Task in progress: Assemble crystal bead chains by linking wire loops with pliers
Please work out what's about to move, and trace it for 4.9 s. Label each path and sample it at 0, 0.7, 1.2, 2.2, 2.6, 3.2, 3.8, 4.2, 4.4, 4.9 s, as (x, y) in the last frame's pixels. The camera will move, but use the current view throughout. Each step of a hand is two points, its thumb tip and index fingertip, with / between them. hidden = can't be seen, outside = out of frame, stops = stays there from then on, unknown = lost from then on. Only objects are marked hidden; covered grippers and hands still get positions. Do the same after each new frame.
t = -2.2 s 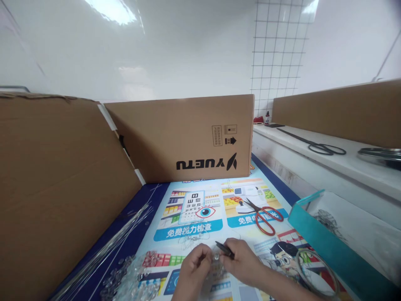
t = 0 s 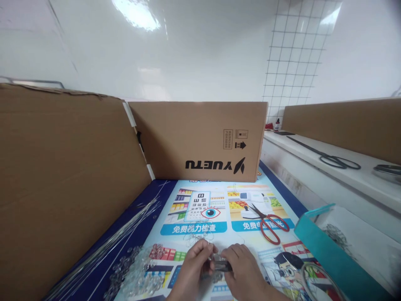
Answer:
small pliers with yellow handles: (224, 266) (231, 261) (235, 253) (237, 251) (237, 249) (235, 252) (231, 268) stops
crystal bead chain with wire loops: (217, 268) (218, 269) (222, 271) (220, 279) (222, 277) (220, 283) (216, 271) (217, 274) (216, 275) (221, 282)
left hand: (213, 244)/(214, 253) (214, 243)/(214, 252) (218, 249)/(219, 254) (222, 258)/(217, 266) (221, 259)/(219, 263) (223, 263)/(222, 269) (218, 254)/(218, 261) (220, 255)/(219, 263) (220, 257)/(220, 264) (221, 259)/(219, 268)
right hand: (232, 272)/(222, 261) (231, 260)/(224, 259) (228, 253)/(226, 253) (230, 255)/(227, 256) (230, 264)/(230, 263) (228, 266)/(230, 267) (237, 271)/(239, 272) (238, 272)/(239, 273) (238, 272)/(238, 273) (240, 274)/(239, 278)

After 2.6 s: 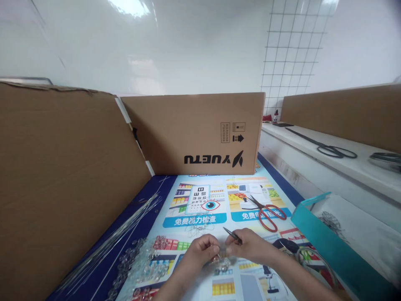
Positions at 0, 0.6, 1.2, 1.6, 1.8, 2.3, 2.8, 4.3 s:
small pliers with yellow handles: (236, 237) (234, 240) (231, 254) (230, 255) (231, 255) (230, 256) (231, 250) (230, 253)
right hand: (230, 251)/(230, 250) (227, 253)/(230, 253) (236, 256)/(238, 257) (237, 257)/(238, 259) (237, 257)/(237, 259) (239, 259)/(239, 262) (239, 253)/(238, 255) (241, 257)/(238, 257)

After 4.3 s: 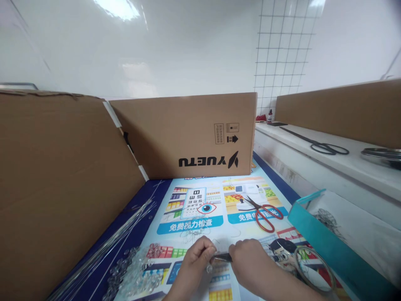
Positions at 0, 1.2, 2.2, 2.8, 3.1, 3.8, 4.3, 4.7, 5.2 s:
small pliers with yellow handles: (226, 257) (227, 262) (228, 242) (231, 237) (230, 241) (231, 242) (230, 243) (232, 238) (230, 238)
left hand: (214, 245)/(213, 257) (215, 249)/(213, 259) (209, 240)/(210, 254) (204, 237)/(207, 246) (204, 236)/(205, 246) (211, 239)/(210, 245) (212, 243)/(211, 248) (208, 238)/(208, 244) (200, 232)/(203, 241)
right hand: (238, 261)/(234, 261) (229, 267)/(234, 268) (217, 261)/(217, 255) (219, 247)/(217, 244) (217, 249)/(216, 245) (218, 253)/(217, 248) (219, 254)/(218, 250) (220, 248)/(223, 249) (218, 246)/(223, 248)

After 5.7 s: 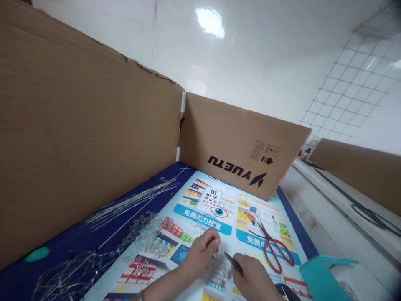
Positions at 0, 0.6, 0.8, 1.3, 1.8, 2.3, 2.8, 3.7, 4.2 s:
left hand: (219, 239)/(219, 247) (220, 244)/(222, 251) (220, 243)/(221, 251) (220, 244)/(221, 251) (220, 243)/(221, 250) (220, 246)/(221, 252) (220, 248)/(221, 253) (220, 245)/(221, 253) (219, 252)/(222, 257)

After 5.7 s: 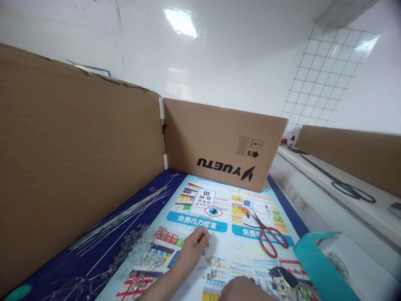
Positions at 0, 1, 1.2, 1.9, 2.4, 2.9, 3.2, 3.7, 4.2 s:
small pliers with yellow handles: hidden (230, 276) (226, 273) (232, 253) (238, 246) (235, 246) (237, 244) (240, 245) (233, 252)
crystal bead chain with wire loops: (210, 263) (214, 279) (213, 279) (215, 271) (217, 274) (216, 277) (215, 276) (216, 273) (216, 271)
left hand: (209, 235)/(209, 240) (211, 240)/(210, 245) (209, 238)/(209, 244) (213, 240)/(213, 244) (221, 250)/(222, 255) (221, 251)/(217, 257) (218, 249)/(216, 254) (216, 245)/(218, 249) (215, 242)/(217, 249)
right hand: outside (233, 284)/(236, 289) (226, 281)/(227, 282) (222, 264)/(222, 266) (225, 248)/(224, 248) (223, 248)/(222, 248) (227, 244)/(224, 251) (233, 241)/(231, 246) (227, 251)/(223, 244)

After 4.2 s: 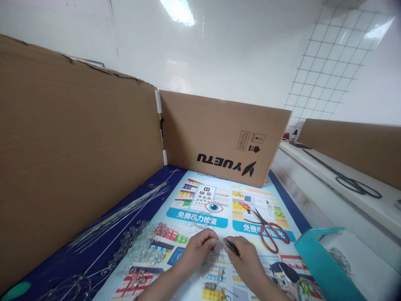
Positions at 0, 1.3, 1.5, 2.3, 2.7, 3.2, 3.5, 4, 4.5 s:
small pliers with yellow handles: (234, 248) (233, 254) (232, 255) (232, 257) (231, 258) (238, 248) (237, 246) (244, 238) (227, 263)
crystal bead chain with wire loops: (216, 268) (217, 274) (217, 274) (216, 276) (216, 277) (217, 272) (218, 273) (216, 270) (210, 265)
left hand: (216, 239)/(217, 245) (220, 244)/(220, 249) (219, 243)/(219, 248) (220, 242)/(219, 248) (220, 241)/(219, 247) (221, 244)/(221, 248) (223, 249)/(219, 254) (220, 243)/(215, 249) (218, 240)/(214, 248)
right hand: (227, 247)/(223, 241) (225, 251)/(226, 255) (225, 251)/(225, 255) (226, 252)/(222, 256) (223, 254)/(221, 257) (227, 246)/(227, 251) (226, 246)/(227, 251) (237, 234)/(235, 245) (228, 263)/(230, 261)

